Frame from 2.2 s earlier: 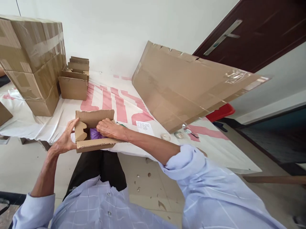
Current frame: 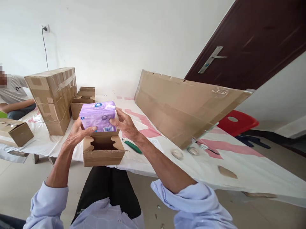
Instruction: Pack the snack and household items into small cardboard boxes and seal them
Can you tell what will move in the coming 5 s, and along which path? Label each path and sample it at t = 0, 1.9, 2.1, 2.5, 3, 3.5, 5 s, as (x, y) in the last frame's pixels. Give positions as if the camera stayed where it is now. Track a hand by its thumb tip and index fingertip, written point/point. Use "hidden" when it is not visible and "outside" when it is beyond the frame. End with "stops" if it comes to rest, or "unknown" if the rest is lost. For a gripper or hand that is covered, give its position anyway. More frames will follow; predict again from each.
purple tissue pack: (99, 117) (100, 108) (101, 104) (104, 96) (84, 103) (87, 117) (86, 111)
small open cardboard box: (103, 149) (103, 149) (103, 149) (103, 149) (103, 149) (105, 147) (111, 150)
left hand: (97, 128)/(94, 117) (96, 111)/(98, 107) (97, 107)/(99, 101) (98, 103)/(99, 92) (84, 109)/(78, 102) (87, 119)/(82, 115) (97, 156)/(98, 139)

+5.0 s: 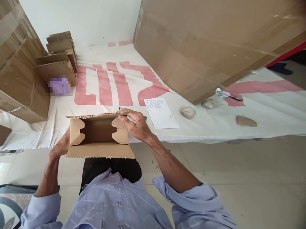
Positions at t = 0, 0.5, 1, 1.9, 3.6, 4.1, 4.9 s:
small open cardboard box: (99, 135) (69, 105) hidden hidden (56, 75) (55, 85) (55, 85)
green utility knife: (127, 125) (127, 125) (128, 118) (130, 112) (130, 109) (134, 109) (135, 113)
left hand: (84, 147)/(83, 122) (62, 122)/(55, 107) unknown
right hand: (117, 116)/(116, 119) (114, 119)/(112, 113) (126, 120)/(125, 115) (134, 120)/(132, 115) (133, 118)/(131, 111) (138, 116)/(135, 111) (139, 119)/(137, 113)

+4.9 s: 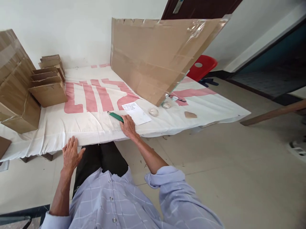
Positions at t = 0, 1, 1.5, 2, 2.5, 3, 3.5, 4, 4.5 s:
small taped cardboard box: (4, 146) (4, 146) (4, 146) (4, 146) (4, 146) (4, 146) (26, 148) (71, 137) (79, 134)
green utility knife: (116, 116) (115, 117) (115, 117) (115, 123) (109, 125) (104, 131) stops
left hand: (83, 147)/(78, 138) (65, 157)/(60, 148) (64, 155)/(59, 149) (60, 164)/(56, 156) (35, 167)/(25, 161) (36, 170)/(26, 166) (30, 173)/(17, 170) (59, 153)/(48, 133) (71, 152)/(63, 130)
right hand: (121, 122)/(119, 117) (120, 122)/(119, 117) (121, 122)/(119, 117) (122, 126)/(121, 121) (114, 125)/(114, 120) (25, 165)/(36, 128) (43, 154)/(46, 124) (88, 142)/(85, 116) (98, 137)/(96, 115)

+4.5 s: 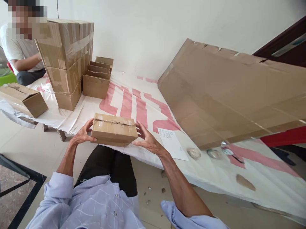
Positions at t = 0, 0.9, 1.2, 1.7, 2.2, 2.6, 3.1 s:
small taped cardboard box: (114, 130) (124, 129) (125, 129) (124, 127) (124, 128) stops
left hand: (99, 141)/(98, 118) (115, 144)/(109, 119) (121, 144)/(116, 123) (126, 144)/(121, 124) (128, 143)/(120, 119) stops
right hand: (130, 142)/(135, 119) (146, 132)/(145, 121) (142, 125)/(139, 115) (130, 123)/(121, 123) (125, 124)/(121, 128) (126, 124)/(121, 127) (124, 121)/(121, 124)

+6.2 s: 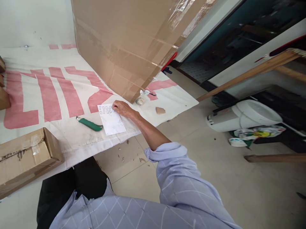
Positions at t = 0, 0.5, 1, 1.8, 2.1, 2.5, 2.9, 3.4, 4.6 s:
small taped cardboard box: hidden hidden (14, 170) (19, 186) (20, 185) (22, 185) (22, 184) (19, 184) (16, 178)
green utility knife: (90, 124) (90, 124) (90, 124) (83, 124) (33, 169) (1, 182) (32, 160) (75, 128) (73, 150)
right hand: (114, 108)/(113, 110) (113, 109)/(111, 111) (108, 112)/(104, 113) (83, 129)/(82, 128) (26, 178)/(31, 171) outside/(14, 178) (27, 162)/(48, 154) (78, 128)/(78, 124) (27, 137)/(26, 135)

